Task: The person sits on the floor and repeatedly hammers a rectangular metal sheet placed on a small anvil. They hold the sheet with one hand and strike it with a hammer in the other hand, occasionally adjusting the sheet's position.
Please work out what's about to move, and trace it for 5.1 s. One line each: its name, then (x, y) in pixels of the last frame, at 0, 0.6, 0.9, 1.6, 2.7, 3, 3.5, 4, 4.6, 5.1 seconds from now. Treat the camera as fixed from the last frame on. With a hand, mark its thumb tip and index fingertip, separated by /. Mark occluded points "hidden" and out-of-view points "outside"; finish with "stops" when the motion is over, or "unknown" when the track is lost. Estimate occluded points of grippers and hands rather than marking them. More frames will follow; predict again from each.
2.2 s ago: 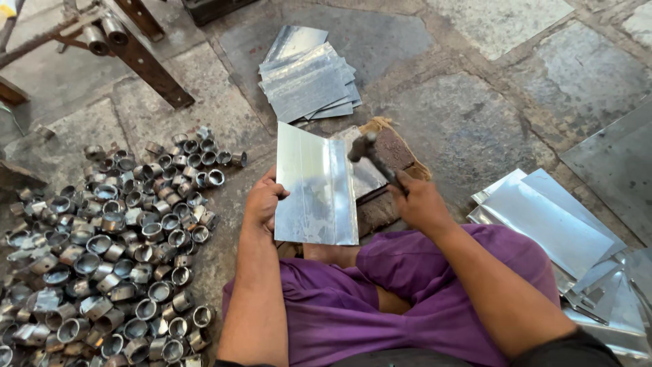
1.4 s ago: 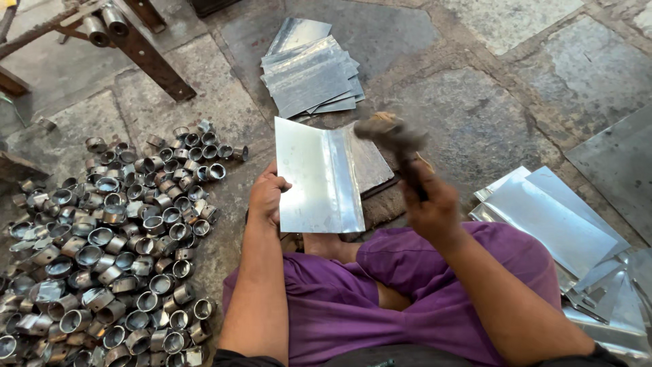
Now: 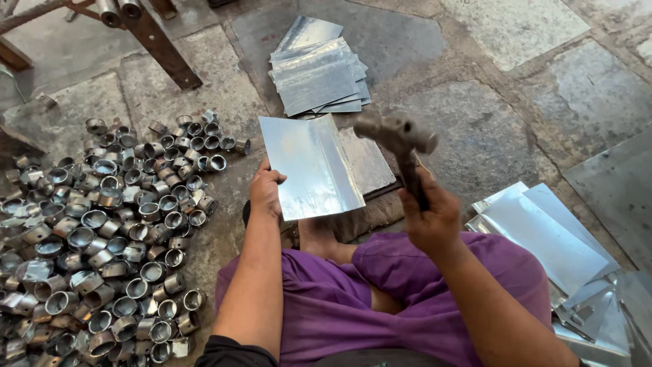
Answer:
rectangular metal sheet with black logo: (311, 167) (304, 170) (300, 167) (303, 163) (301, 162) (295, 124) (332, 173) (323, 174) (312, 167) (310, 151)
hammer with dark handle: (409, 169) (389, 189) (393, 183) (399, 188) (391, 184) (412, 191) (420, 185) (414, 184) (405, 195) (437, 179)
left hand: (282, 177)/(283, 151) (277, 182)/(273, 154) (276, 182)/(272, 154) (280, 170)/(280, 164) (283, 169)/(279, 164) (280, 164)/(280, 161) (285, 182)/(276, 167) (297, 181)/(293, 189) (294, 173)/(277, 187) (295, 159)/(278, 164)
right hand: (399, 193)/(408, 174) (395, 207)/(398, 188) (401, 211)/(406, 191) (401, 205)/(406, 203) (394, 208)/(398, 184) (409, 203)/(408, 196) (414, 195)/(414, 199) (410, 196)/(414, 188) (404, 208)/(408, 196) (419, 191)/(428, 170)

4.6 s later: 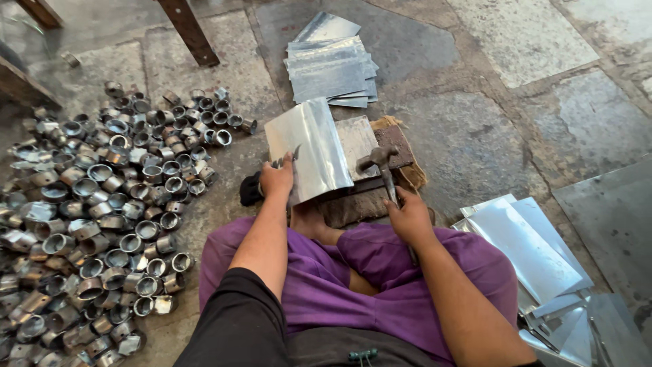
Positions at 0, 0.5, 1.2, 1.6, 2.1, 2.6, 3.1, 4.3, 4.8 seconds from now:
rectangular metal sheet with black logo: (309, 151) (309, 135) (311, 134) (310, 134) (312, 134) (313, 133) (317, 135) (323, 140) (325, 145)
hammer with dark handle: (390, 189) (420, 174) (512, 192) (444, 138) (392, 166) (373, 181) (419, 179) (448, 172) (549, 176)
left hand: (290, 153)/(272, 165) (293, 139)/(277, 143) (293, 136)/(283, 144) (293, 136)/(280, 145) (295, 134)/(279, 142) (296, 136)/(279, 142) (299, 137)/(283, 143) (305, 142)/(285, 139) (306, 147)/(287, 143)
right hand: (387, 201)/(393, 190) (402, 183)/(413, 165) (449, 200)/(471, 175) (428, 172)/(434, 152) (393, 190)/(398, 176) (382, 192)/(387, 180) (418, 182)/(420, 180) (421, 179)/(428, 168) (488, 183)/(510, 158)

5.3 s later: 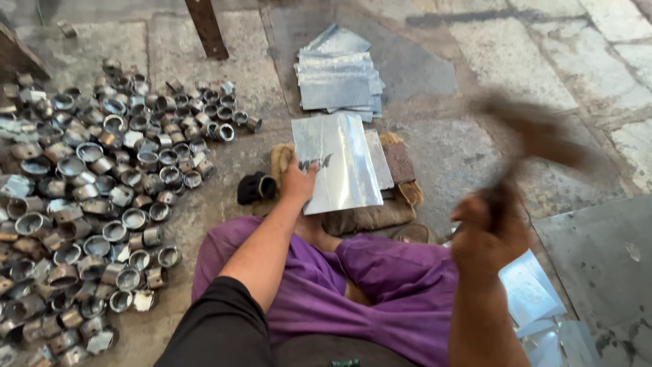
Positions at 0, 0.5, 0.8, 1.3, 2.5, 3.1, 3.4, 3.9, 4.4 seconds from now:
rectangular metal sheet with black logo: (336, 163) (337, 166) (340, 168) (342, 170) (343, 176) (345, 180) (345, 183) (343, 189) (342, 189)
hammer with dark handle: (509, 176) (429, 178) (564, 259) (586, 241) (596, 210) (591, 181) (398, 189) (580, 234) (614, 166)
left hand: (316, 163)/(298, 152) (318, 167)/(293, 151) (321, 169)/(290, 151) (323, 173)/(295, 153) (324, 181)/(294, 160) (329, 185)/(291, 159) (328, 189)/(288, 162) (328, 194)/(288, 167) (328, 196)/(290, 168)
right hand: (472, 203)/(481, 186) (427, 203)/(432, 192) (479, 227)/(487, 210) (496, 227)/(526, 207) (506, 214)/(512, 203) (512, 201)/(536, 184) (411, 210)/(415, 201) (472, 210)/(487, 197) (516, 196)/(524, 178)

